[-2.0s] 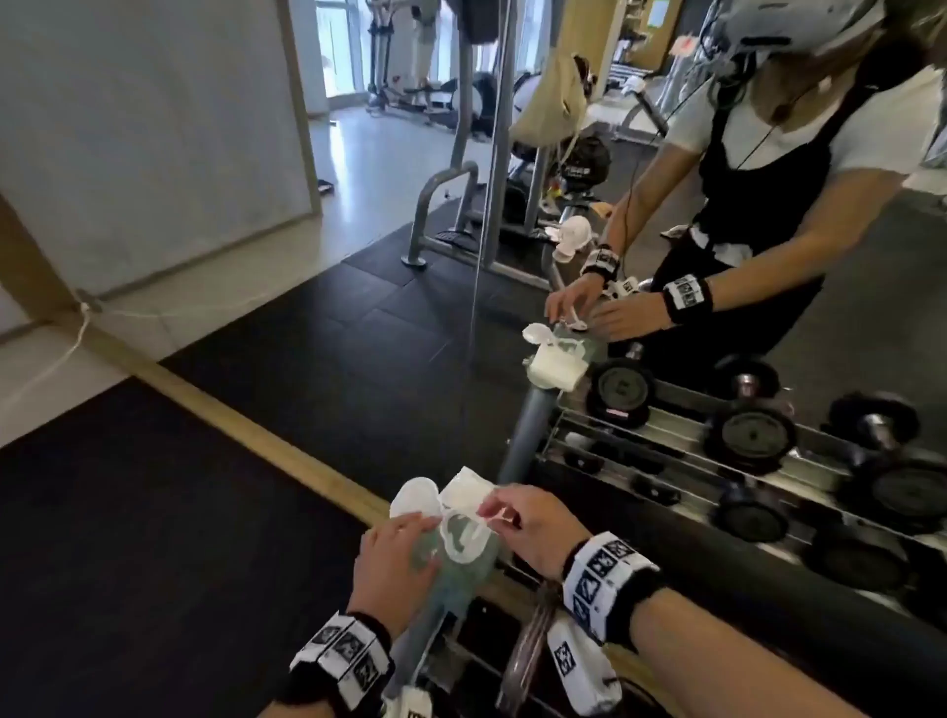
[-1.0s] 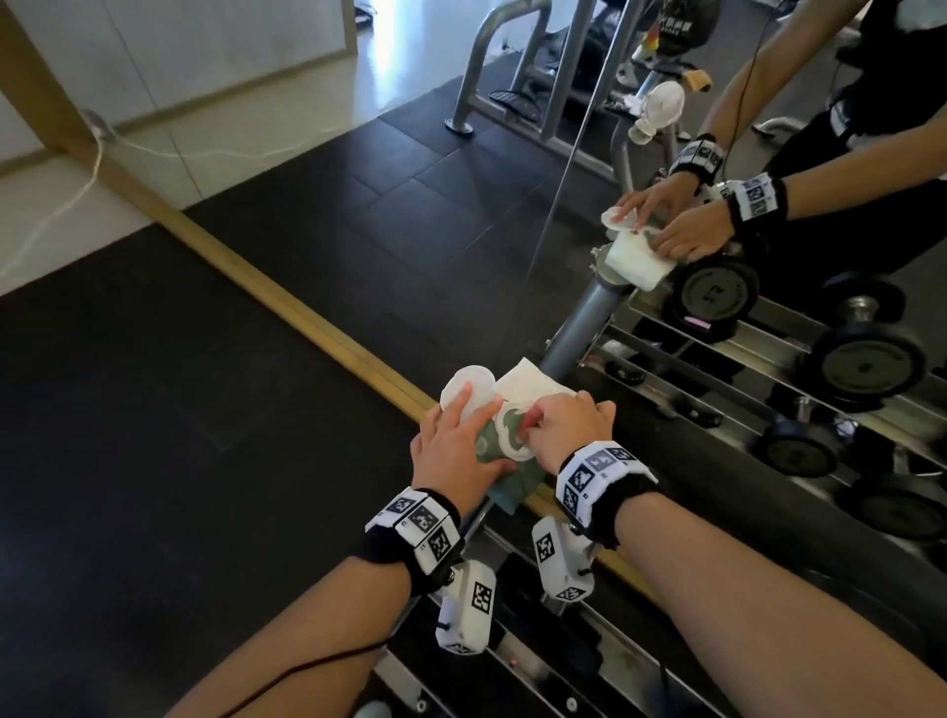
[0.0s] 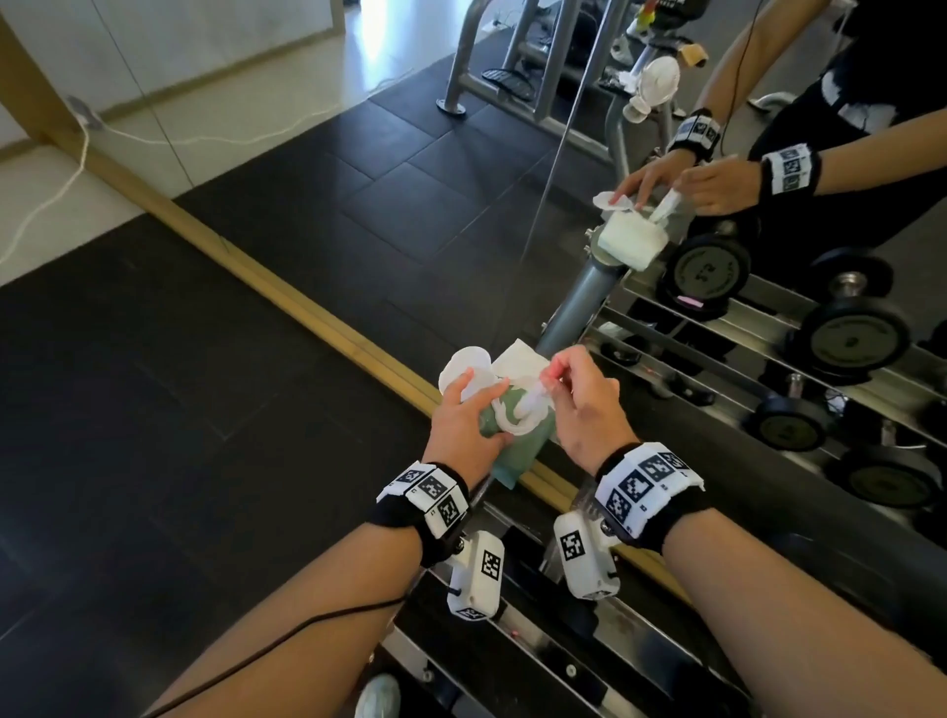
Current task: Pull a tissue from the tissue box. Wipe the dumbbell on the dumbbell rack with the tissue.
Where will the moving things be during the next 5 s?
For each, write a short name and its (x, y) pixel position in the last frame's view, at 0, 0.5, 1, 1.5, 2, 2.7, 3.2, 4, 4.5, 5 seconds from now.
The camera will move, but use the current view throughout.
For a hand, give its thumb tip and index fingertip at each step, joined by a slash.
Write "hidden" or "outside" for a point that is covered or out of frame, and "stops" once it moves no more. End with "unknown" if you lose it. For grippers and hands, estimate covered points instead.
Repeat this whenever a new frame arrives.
white wet wipe: (533, 398) (603, 392) (675, 543) (659, 552) (653, 592) (665, 577) (658, 581) (592, 499) (576, 526) (572, 525)
left hand: (507, 441)/(504, 385) (520, 432)/(506, 375) (676, 480)/(660, 493) (631, 477)/(592, 398) (633, 571)/(625, 553) (645, 532)/(645, 535) (607, 556)/(653, 562) (535, 573)/(537, 550) stops
right hand: (552, 380)/(547, 382) (662, 332)/(670, 336) (714, 471)/(737, 444) (738, 544)/(730, 505) (690, 593)/(704, 583) (682, 576)/(688, 567) (663, 571)/(668, 551) (583, 532)/(559, 505) (587, 564)/(545, 549) (582, 573)/(543, 562)

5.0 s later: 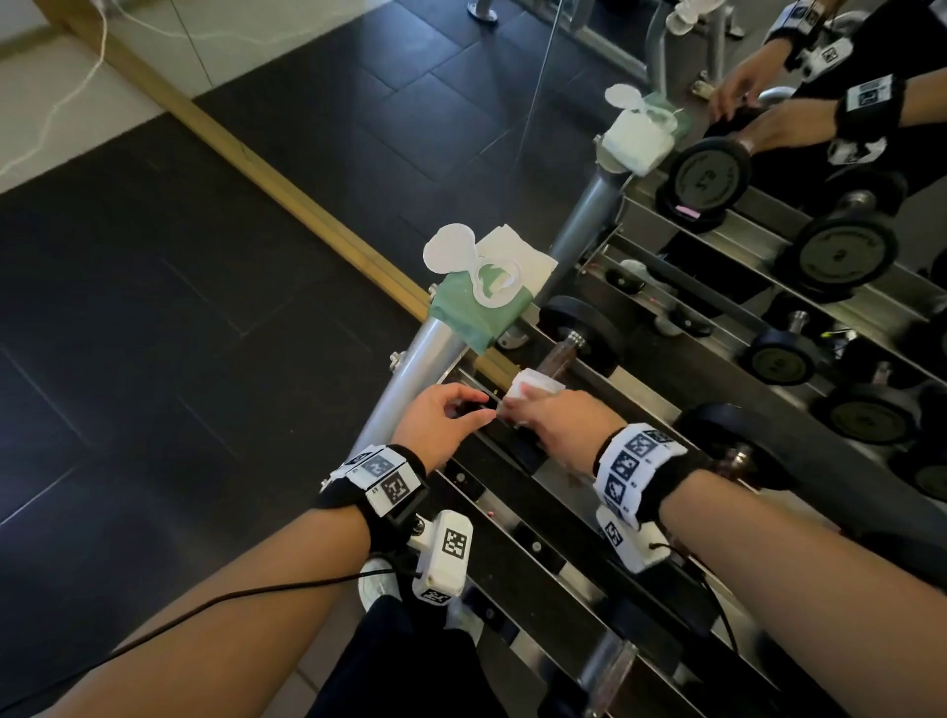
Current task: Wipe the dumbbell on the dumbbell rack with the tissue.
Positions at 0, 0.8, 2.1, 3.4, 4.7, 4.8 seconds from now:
white wet wipe: (530, 386) (559, 350) (537, 394) (539, 428) (550, 400) (543, 410)
right hand: (533, 424)/(502, 416) (565, 376)/(539, 359) (535, 418)/(522, 399) (547, 416)/(534, 403) (553, 400)/(556, 376) (548, 406)/(548, 381)

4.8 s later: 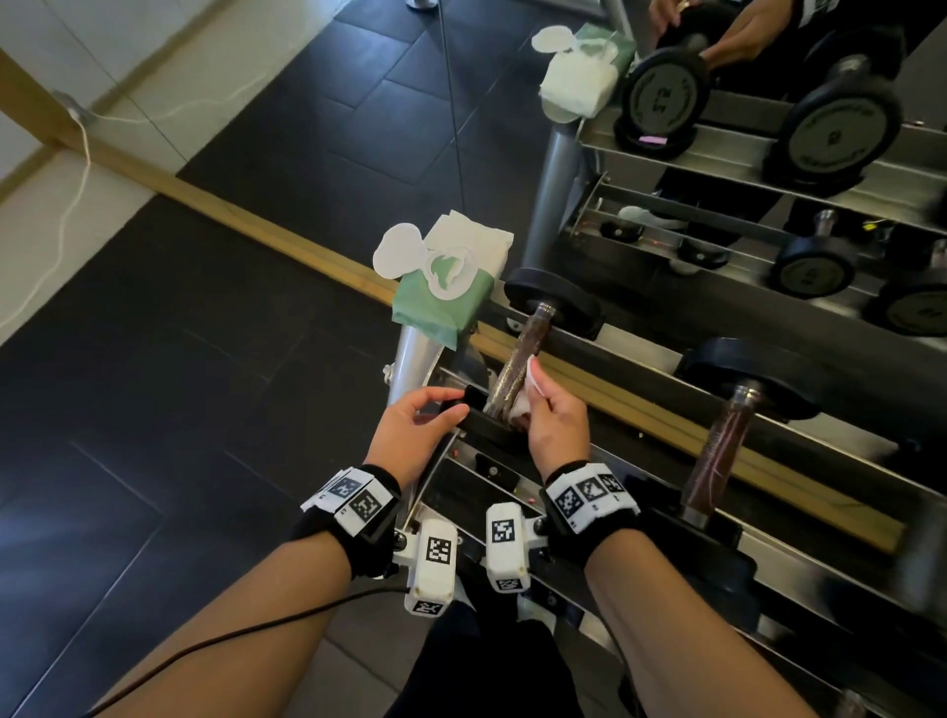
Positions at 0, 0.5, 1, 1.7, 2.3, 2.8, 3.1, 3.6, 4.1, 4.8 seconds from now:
white wet wipe: (525, 391) (526, 388) (527, 382) (527, 400) (537, 385) (543, 365) (537, 360) (532, 361) (520, 380) (536, 383)
right hand: (528, 386)/(525, 360) (530, 386)/(519, 364) (530, 387)/(522, 362) (541, 390)/(525, 373) (555, 377)/(543, 355) (542, 374)/(557, 335) (540, 375)/(553, 341) (538, 375)/(532, 342) (534, 384)/(524, 356) (544, 391)/(539, 363)

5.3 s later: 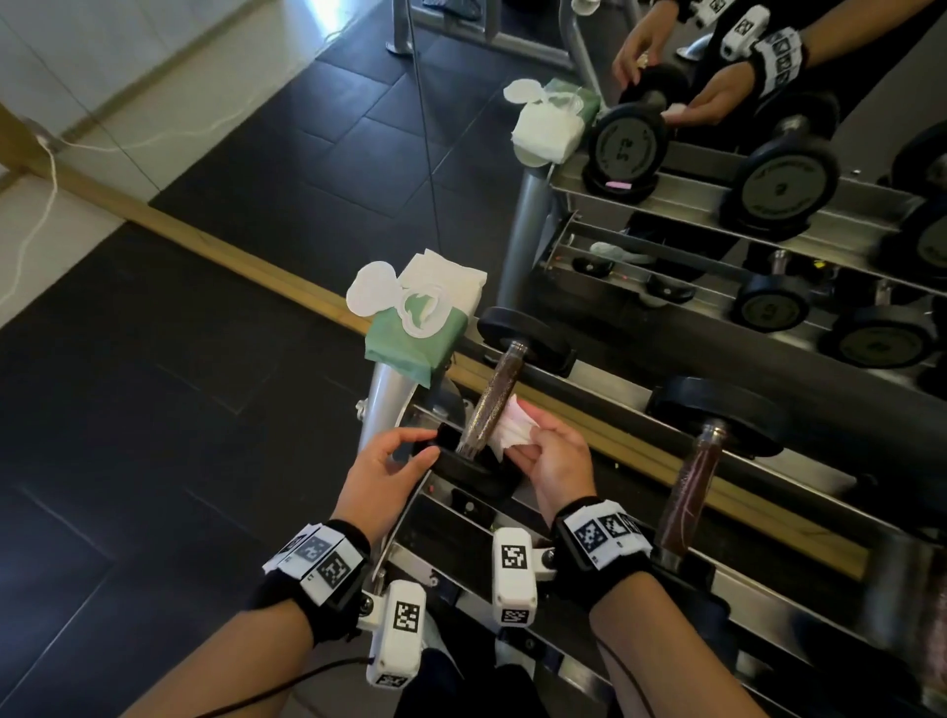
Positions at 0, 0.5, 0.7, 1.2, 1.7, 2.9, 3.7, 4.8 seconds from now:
white wet wipe: (513, 426) (481, 336) (464, 394) (469, 418) (469, 394) (473, 414) (489, 426) (721, 432)
left hand: (433, 451)/(437, 436) (435, 451)/(436, 434) (434, 450)/(433, 432) (437, 451)/(431, 435) (437, 450)/(431, 435) (434, 449)/(432, 434) (435, 450)/(435, 435) (672, 558)/(650, 506)
right hand: (526, 432)/(513, 403) (498, 336)/(461, 319) (476, 389)/(447, 382) (490, 416)/(463, 423) (494, 398)/(475, 397) (489, 436)/(464, 430) (498, 422)/(503, 430) (725, 458)/(684, 443)

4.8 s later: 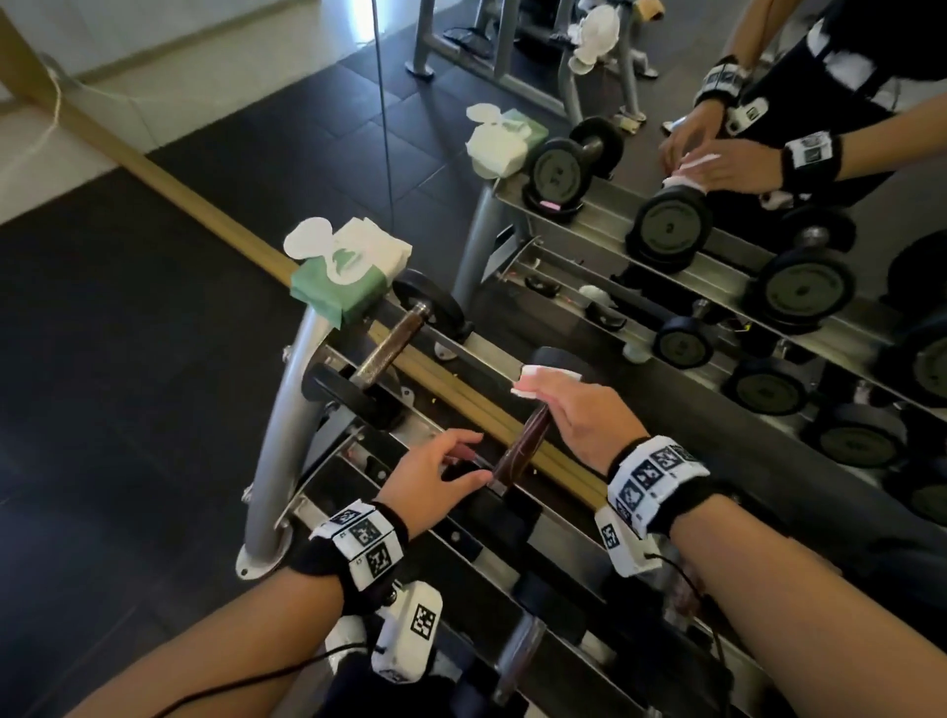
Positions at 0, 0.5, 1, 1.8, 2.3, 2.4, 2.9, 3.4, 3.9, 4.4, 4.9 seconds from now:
white wet wipe: (542, 380) (539, 409) (531, 416) (541, 408) (535, 410) (516, 427) (517, 434) (534, 417) (564, 462) (555, 442) (536, 446)
left hand: (486, 475)/(482, 436) (477, 479)/(475, 465) (476, 486)/(474, 466) (476, 486)/(474, 467) (475, 484)/(473, 465) (476, 485)/(474, 467) (475, 487)/(466, 463) (473, 484)/(465, 462) (480, 490)/(469, 466) (478, 490)/(469, 466) (469, 489)/(466, 465)
right hand: (540, 401)/(514, 387) (533, 448)/(517, 421) (533, 455)/(507, 424) (546, 437)/(519, 422) (549, 456)/(506, 425) (521, 474)/(485, 452) (528, 486)/(486, 457) (543, 458)/(510, 434) (574, 453)/(564, 432) (563, 438)/(562, 410) (533, 470)/(536, 433)

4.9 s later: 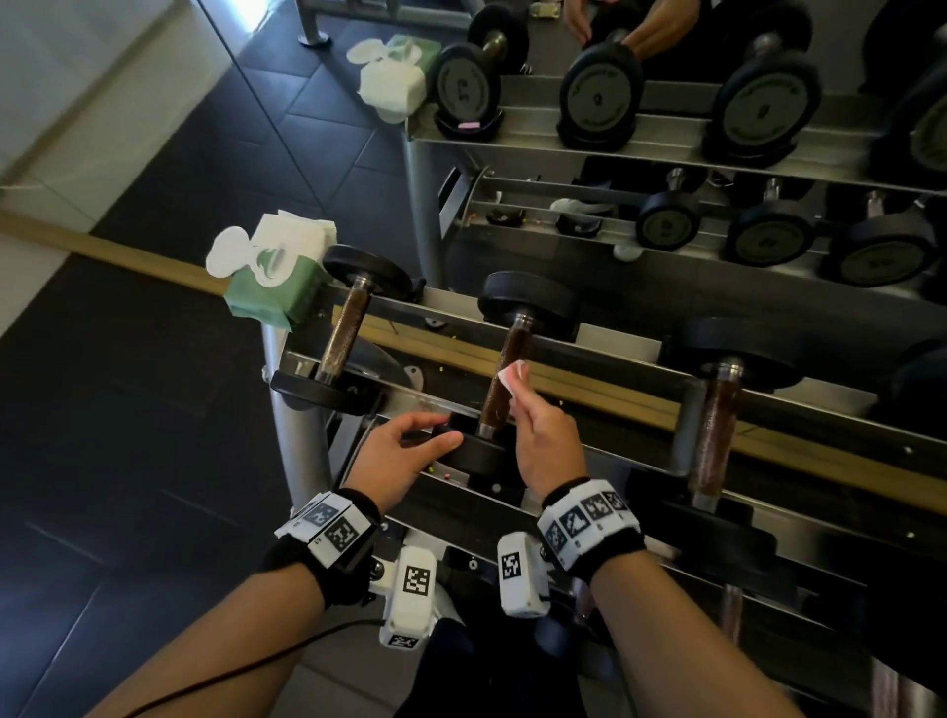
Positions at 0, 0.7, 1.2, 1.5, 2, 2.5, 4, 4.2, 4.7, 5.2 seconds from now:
white wet wipe: (511, 378) (520, 358) (518, 386) (503, 422) (506, 414) (518, 419) (510, 377) (521, 399) (522, 410) (522, 411)
right hand: (515, 402)/(508, 364) (525, 372)/(511, 344) (526, 400)/(508, 376) (509, 421)/(486, 422) (516, 440)/(487, 418) (533, 431)/(505, 414) (525, 385)/(518, 356) (531, 403)/(519, 374) (536, 416)/(523, 389) (530, 412)/(516, 387)

